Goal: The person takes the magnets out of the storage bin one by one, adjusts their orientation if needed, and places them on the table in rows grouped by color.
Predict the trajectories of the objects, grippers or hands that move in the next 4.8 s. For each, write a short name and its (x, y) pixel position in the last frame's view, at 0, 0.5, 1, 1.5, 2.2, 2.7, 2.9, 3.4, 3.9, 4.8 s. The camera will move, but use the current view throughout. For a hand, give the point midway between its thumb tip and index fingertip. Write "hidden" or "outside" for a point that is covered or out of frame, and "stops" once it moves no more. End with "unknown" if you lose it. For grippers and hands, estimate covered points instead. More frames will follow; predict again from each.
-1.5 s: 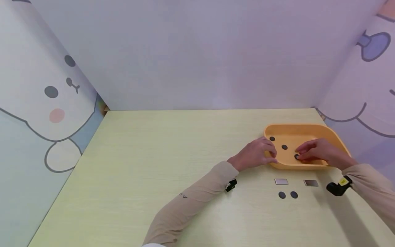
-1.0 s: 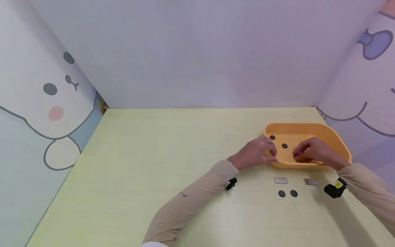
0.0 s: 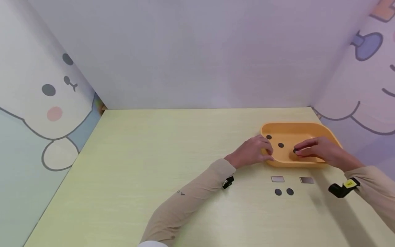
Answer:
round black magnet: (295, 150) (297, 150) (300, 151) (300, 155) (304, 162) (307, 171) (308, 174) (307, 179) (307, 183) (306, 191)
right hand: (299, 151) (302, 151) (305, 152) (306, 156) (309, 164) (314, 173) (314, 176) (314, 181) (313, 186) (311, 192)

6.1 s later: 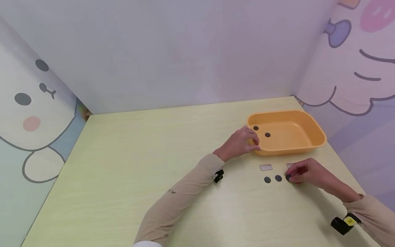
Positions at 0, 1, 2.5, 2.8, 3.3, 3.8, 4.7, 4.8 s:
right hand: (290, 180) (291, 180) (295, 143) (290, 139) (285, 136) (281, 134) (271, 134) (270, 134)

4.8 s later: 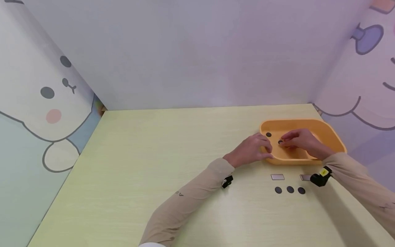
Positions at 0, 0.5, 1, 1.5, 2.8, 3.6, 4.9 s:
round black magnet: (281, 143) (280, 143) (278, 144) (278, 144) (300, 148) (309, 159) (319, 178)
right hand: (284, 142) (283, 144) (281, 144) (282, 144) (304, 149) (315, 161) (326, 180)

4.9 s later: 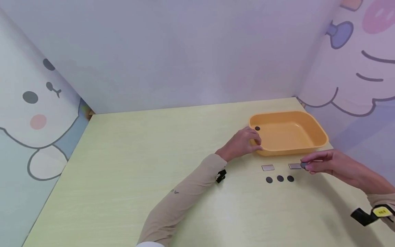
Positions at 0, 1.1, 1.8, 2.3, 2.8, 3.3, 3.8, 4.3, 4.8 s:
round black magnet: (304, 165) (304, 174) (305, 176) (304, 176) stops
right hand: (310, 167) (309, 175) (310, 177) (309, 178) (306, 179) (306, 180) (308, 171) (308, 158) (305, 145)

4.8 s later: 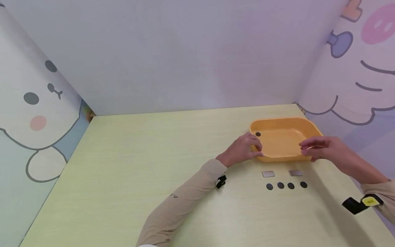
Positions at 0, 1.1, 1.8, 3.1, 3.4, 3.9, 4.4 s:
right hand: (306, 151) (289, 137) (280, 132) (264, 133) (261, 133) stops

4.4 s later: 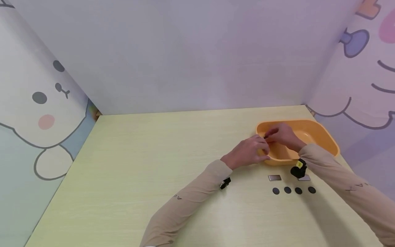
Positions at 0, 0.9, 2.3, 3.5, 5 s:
round black magnet: (265, 137) (280, 138) (311, 156) (329, 177) (328, 190)
right hand: (268, 138) (285, 135) (319, 157) (335, 177) (332, 193)

